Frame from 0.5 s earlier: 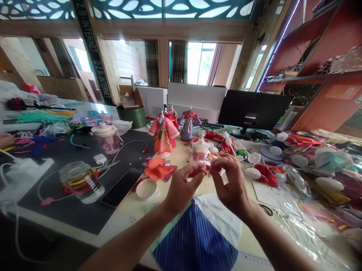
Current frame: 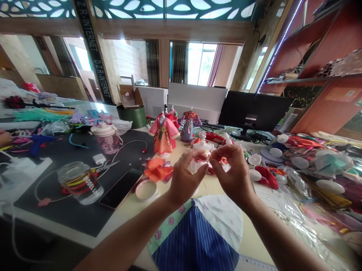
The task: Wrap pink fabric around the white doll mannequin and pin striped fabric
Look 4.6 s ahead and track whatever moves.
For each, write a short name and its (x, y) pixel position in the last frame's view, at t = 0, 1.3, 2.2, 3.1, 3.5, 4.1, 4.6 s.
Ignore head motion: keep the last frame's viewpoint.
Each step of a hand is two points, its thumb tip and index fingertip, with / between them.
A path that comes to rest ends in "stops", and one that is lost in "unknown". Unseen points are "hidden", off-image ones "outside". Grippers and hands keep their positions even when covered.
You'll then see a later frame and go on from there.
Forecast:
small white piece of tape: (209, 162) (209, 173) (220, 168) (209, 175) (212, 162) (203, 145) (202, 144)
left hand: (207, 164)/(205, 153) (209, 177)/(208, 155) (203, 171)/(189, 151) (208, 175)/(198, 151) (204, 162)/(193, 141) (201, 146)/(194, 127) (202, 146)/(194, 128)
right hand: (212, 159)/(219, 153) (214, 173)/(215, 165) (225, 170)/(230, 164) (216, 176)/(220, 161) (217, 163)/(226, 147) (210, 144)/(208, 130) (209, 143)/(205, 131)

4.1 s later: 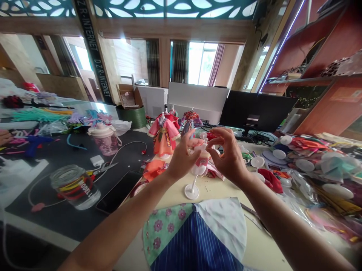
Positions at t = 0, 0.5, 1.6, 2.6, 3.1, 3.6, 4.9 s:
right hand: (213, 147)/(211, 132) (212, 147)/(208, 134) (210, 150)/(211, 136) (212, 151)/(208, 138) (211, 153)/(206, 142) (212, 153)/(207, 142) (211, 150)/(217, 132)

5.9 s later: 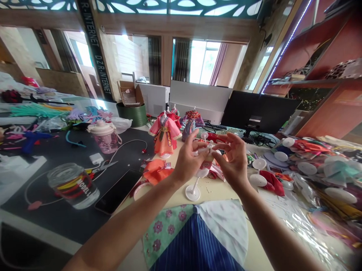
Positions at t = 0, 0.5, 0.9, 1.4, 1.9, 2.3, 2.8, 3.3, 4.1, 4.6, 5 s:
small white piece of tape: (210, 149) (211, 150) (212, 150) (213, 150) hidden hidden hidden hidden hidden (221, 222) (223, 226)
left hand: (210, 150)/(198, 130) (213, 150)/(201, 129) (213, 150)/(198, 128) (210, 150)/(198, 126) (203, 149)/(193, 129) (192, 172)/(182, 151) (202, 214)/(203, 203) (196, 244)/(204, 235) (229, 265)/(237, 257) (222, 222)/(221, 216) (224, 226)/(226, 225)
right hand: (212, 152)/(227, 136) (214, 152)/(228, 137) (215, 151)/(229, 137) (217, 153)/(230, 137) (236, 163)/(233, 156) (264, 194)/(258, 196) (285, 243)/(273, 235) (267, 258)/(253, 246) (276, 268)/(244, 243) (249, 252)/(221, 220) (251, 253)/(220, 223)

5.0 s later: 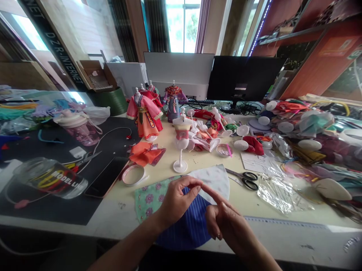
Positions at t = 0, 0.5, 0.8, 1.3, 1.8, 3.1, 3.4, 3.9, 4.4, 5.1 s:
small white piece of tape: (201, 186) (205, 192) (206, 194) (209, 194) (207, 193) hidden hidden hidden hidden hidden
left hand: (201, 186)/(204, 185) (203, 191)/(208, 192) (204, 193)/(208, 195) (208, 191)/(206, 195) (208, 189)/(206, 192) (190, 195)/(193, 194) (189, 196)/(194, 194) stops
right hand: (221, 200)/(200, 185) (221, 205)/(203, 191) (218, 206)/(205, 193) (214, 196)/(210, 191) (210, 193)/(210, 197) (258, 165)/(258, 168) (258, 167)/(259, 169) stops

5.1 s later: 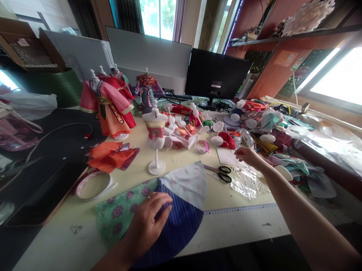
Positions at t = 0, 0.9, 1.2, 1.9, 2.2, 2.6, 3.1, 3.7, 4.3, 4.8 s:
left hand: (168, 204)/(174, 201) (169, 205)/(174, 202) (174, 200)/(178, 199) (171, 196)/(175, 196) (170, 195)/(173, 197) (171, 195)/(174, 198) (172, 195)/(174, 198) (173, 196)/(175, 199) (170, 198)/(173, 192) (171, 197)/(175, 193)

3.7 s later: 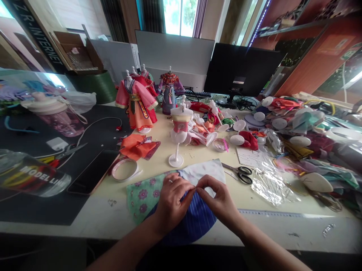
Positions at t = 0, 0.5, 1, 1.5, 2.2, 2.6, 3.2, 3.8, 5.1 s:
left hand: (193, 187)/(195, 190) (190, 188)/(194, 183) (191, 188)/(195, 184) (191, 189)/(195, 186) (191, 189)/(195, 186) (191, 190)/(195, 187) (191, 190)/(196, 188) (191, 191)/(196, 188) (161, 182)/(163, 183)
right hand: (198, 187)/(199, 192) (246, 162)/(246, 164) (254, 163)/(256, 165) (256, 163)/(256, 165) (256, 163)/(254, 164) (257, 162)/(254, 164) (257, 162)/(255, 163) (265, 159)/(261, 155) (314, 189)/(313, 193)

